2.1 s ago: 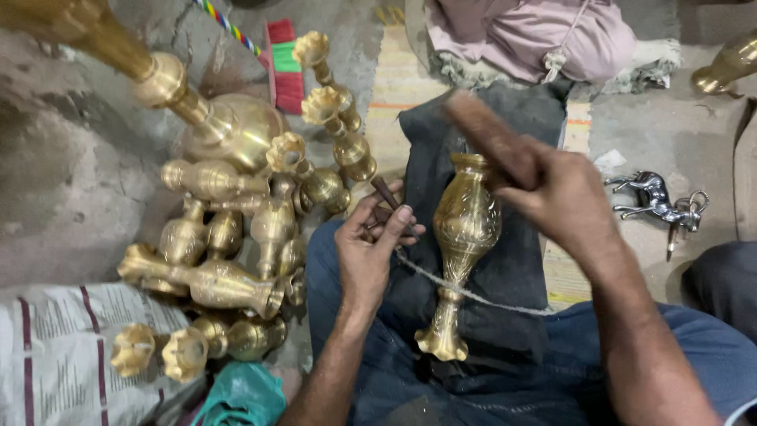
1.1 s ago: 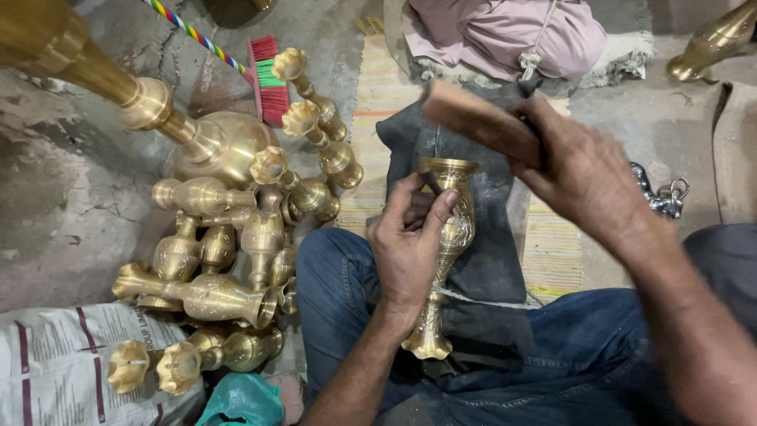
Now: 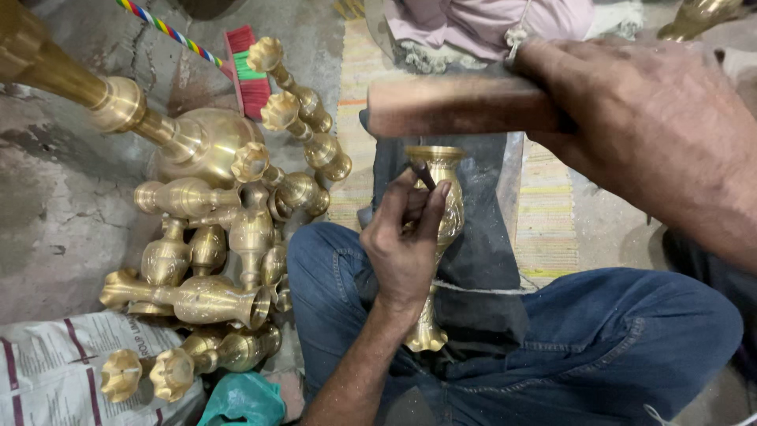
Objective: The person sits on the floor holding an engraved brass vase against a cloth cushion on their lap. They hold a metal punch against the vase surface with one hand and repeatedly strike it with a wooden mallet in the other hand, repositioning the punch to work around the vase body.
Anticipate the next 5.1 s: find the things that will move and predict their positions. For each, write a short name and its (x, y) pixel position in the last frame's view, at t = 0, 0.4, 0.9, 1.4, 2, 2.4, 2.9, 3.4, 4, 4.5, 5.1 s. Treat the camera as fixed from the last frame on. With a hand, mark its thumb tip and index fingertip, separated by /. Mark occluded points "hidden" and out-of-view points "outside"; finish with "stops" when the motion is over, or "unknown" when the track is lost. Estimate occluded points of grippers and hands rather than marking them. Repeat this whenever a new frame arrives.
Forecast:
wooden mallet stick: (520, 104) (525, 117) (512, 105) (518, 120) (514, 80) (512, 109) (529, 72) (506, 101) (536, 71) (529, 129) (520, 122)
metal punch: (427, 180) (427, 182) (425, 179) (427, 179) (425, 173) (428, 172) (431, 172) (433, 172) (435, 173) (437, 178) (418, 203)
left hand: (442, 191)/(425, 169) (441, 188)/(422, 175) (438, 188)/(416, 164) (439, 188)/(418, 161) (440, 187)/(420, 161) (441, 185)/(419, 159) (446, 186)/(426, 158) (448, 188)/(428, 155) (449, 187)/(431, 158) (451, 188)/(431, 157) (441, 210)/(424, 193)
right hand: (530, 125)/(540, 79) (561, 109)/(551, 78) (548, 110)/(531, 64) (543, 121)/(540, 88) (543, 109)/(549, 65) (545, 121)/(547, 76) (543, 117)/(560, 77) (554, 127)/(567, 104) (544, 125)/(566, 93) (558, 139)/(569, 107) (527, 142)/(535, 90)

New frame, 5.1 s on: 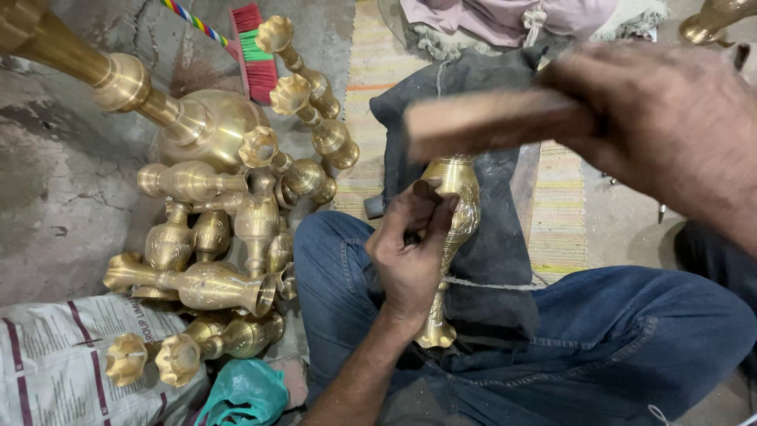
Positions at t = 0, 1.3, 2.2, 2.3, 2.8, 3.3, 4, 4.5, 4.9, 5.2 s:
wooden mallet stick: (538, 115) (533, 108) (522, 117) (539, 141) (550, 103) (545, 145) (569, 100) (566, 119) (556, 149) (547, 128)
metal punch: (429, 195) (441, 188) (446, 183) (450, 190) (453, 186) (456, 193) (455, 190) (453, 197) (457, 203) (456, 194)
left hand: (452, 203)/(435, 184) (458, 200)/(439, 172) (464, 199)/(446, 174) (465, 197)/(450, 179) (468, 200)/(452, 170) (473, 201)/(458, 182) (471, 210)/(456, 178) (468, 213)/(453, 185) (471, 210)/(458, 190) (471, 214)/(452, 180)
right hand: (544, 135)/(556, 81) (560, 148)/(574, 98) (561, 153)/(581, 110) (569, 148)/(573, 109) (569, 145)/(577, 93) (594, 156)/(582, 115) (582, 152)/(595, 101) (568, 152)/(582, 102) (591, 144)/(584, 107) (565, 144)/(563, 102)

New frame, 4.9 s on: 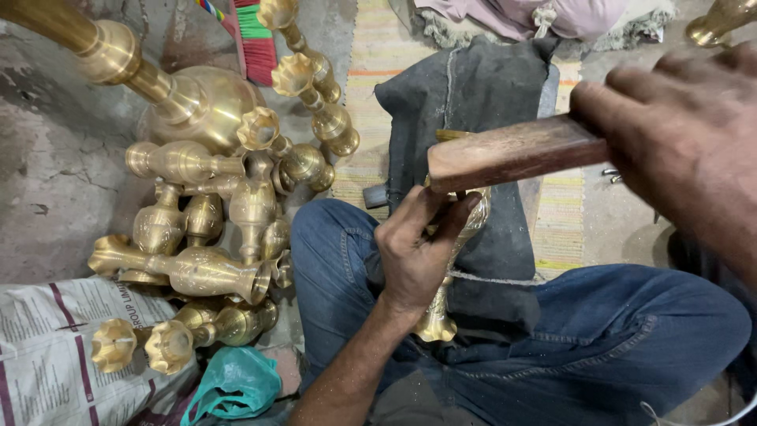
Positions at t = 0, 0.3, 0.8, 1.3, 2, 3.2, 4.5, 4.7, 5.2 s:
wooden mallet stick: (562, 144) (557, 123) (573, 105) (552, 143) (548, 156) (555, 140) (576, 142) (587, 133) (564, 166)
metal punch: (460, 195) (460, 186) (459, 186) (459, 192) (453, 207) (464, 198) (476, 199) (477, 199) (457, 215)
left hand: (474, 203)/(462, 183) (475, 207)/(456, 172) (472, 207)/(461, 172) (471, 208)/(461, 180) (472, 214)/(464, 197) (472, 219)/(469, 186) (478, 224)/(475, 182) (476, 225)/(477, 185) (468, 217)/(471, 189)
right hand: (597, 141)/(593, 103) (573, 140)/(575, 96) (578, 148)/(594, 99) (595, 163)/(594, 122) (583, 162)/(583, 121) (589, 169)/(594, 126) (597, 165)/(608, 131) (611, 160)/(601, 121) (591, 161)/(596, 133)

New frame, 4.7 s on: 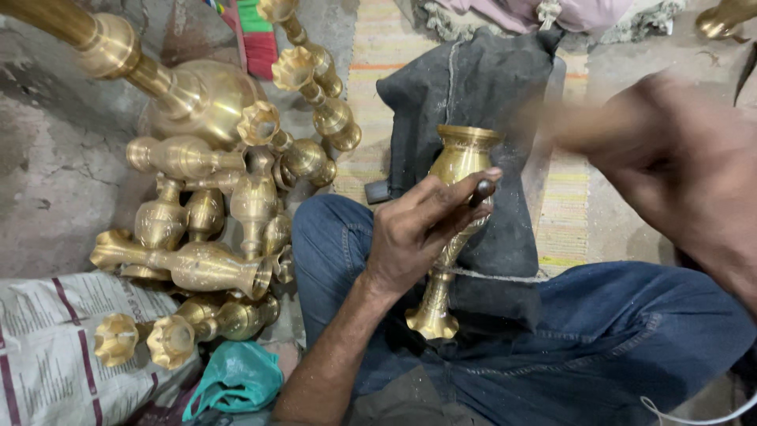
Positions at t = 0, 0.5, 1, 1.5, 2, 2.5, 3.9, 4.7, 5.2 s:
wooden mallet stick: (591, 128) (568, 161) (572, 143) (485, 137) (483, 141) (491, 145) (569, 153) (632, 116) (564, 154)
metal punch: (479, 195) (459, 211) (466, 193) (403, 118) (408, 139) (442, 137) (477, 175) (488, 168) (480, 175)
engraved brass vase: (455, 238) (455, 238) (455, 238) (452, 209) (450, 210) (453, 214) (452, 220) stops
left hand: (478, 221)/(479, 180) (470, 213)/(473, 185) (459, 216)/(467, 180) (408, 123)/(398, 94) (417, 148)/(414, 115) (447, 164)/(447, 120) (469, 195)/(481, 160) stops
right hand: (616, 156)/(607, 116) (595, 157)/(601, 128) (565, 170)/(589, 133) (457, 206)/(478, 105) (457, 207)/(481, 103) (471, 207)/(488, 111) (583, 157)/(607, 143) (581, 150)/(612, 135) (583, 163)/(607, 146)

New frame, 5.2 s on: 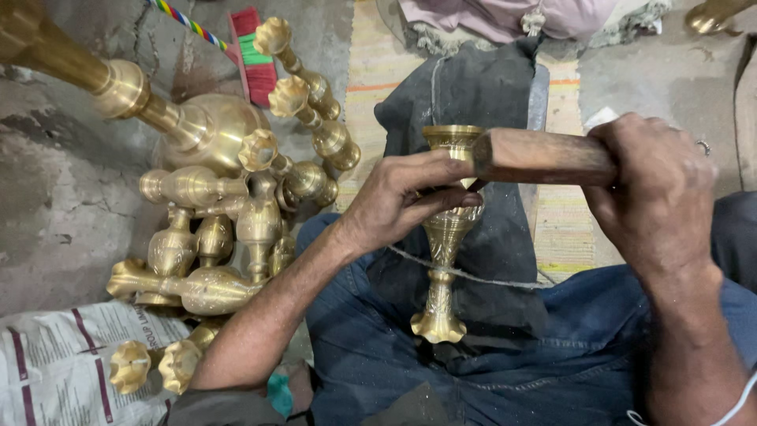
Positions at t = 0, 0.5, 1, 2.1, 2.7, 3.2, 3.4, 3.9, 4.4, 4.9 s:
wooden mallet stick: (562, 159) (585, 136) (544, 117) (569, 132) (558, 150) (579, 127) (576, 127) (590, 117) (562, 141) (582, 134)
metal punch: (477, 186) (457, 144) (480, 174) (484, 180) (477, 188) (479, 179) stops
left hand: (464, 202)/(479, 172) (450, 179)/(458, 147) (468, 206)/(479, 173) (466, 211)/(476, 174) (466, 209)/(479, 180) (462, 210)/(477, 171) (465, 208)/(480, 169) (460, 209)/(475, 170) (463, 211)/(480, 177) (464, 211)/(482, 174)
right hand: (582, 167)/(604, 148) (587, 142)/(614, 129) (550, 132)/(566, 97) (574, 155)/(588, 137) (581, 152)/(596, 128) (572, 154)/(588, 125) (574, 146)/(592, 118) (575, 142)/(591, 123) (581, 149)/(592, 136) (581, 147)/(599, 122)

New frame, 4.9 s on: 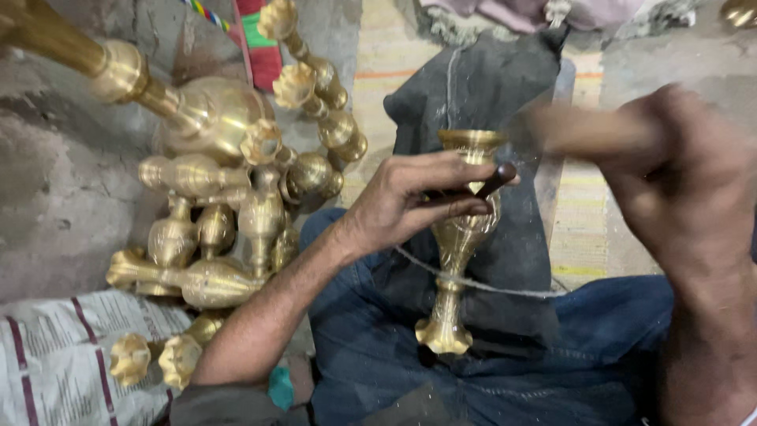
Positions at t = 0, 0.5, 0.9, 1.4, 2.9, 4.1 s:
wooden mallet stick: (603, 135) (573, 154) (480, 158) (495, 150) (574, 126) (583, 112)
metal punch: (493, 183) (486, 193) (353, 157) (429, 172) (476, 174) (482, 172)
left hand: (473, 211)/(495, 174) (467, 212)/(486, 180) (370, 163)/(361, 139) (447, 193)/(434, 154) (482, 201)/(478, 165) (485, 206)/(482, 162)
right hand: (601, 149)/(623, 124) (576, 159)/(600, 136) (473, 233)/(494, 124) (491, 219)/(489, 124) (604, 143)/(625, 100) (617, 142)/(628, 111)

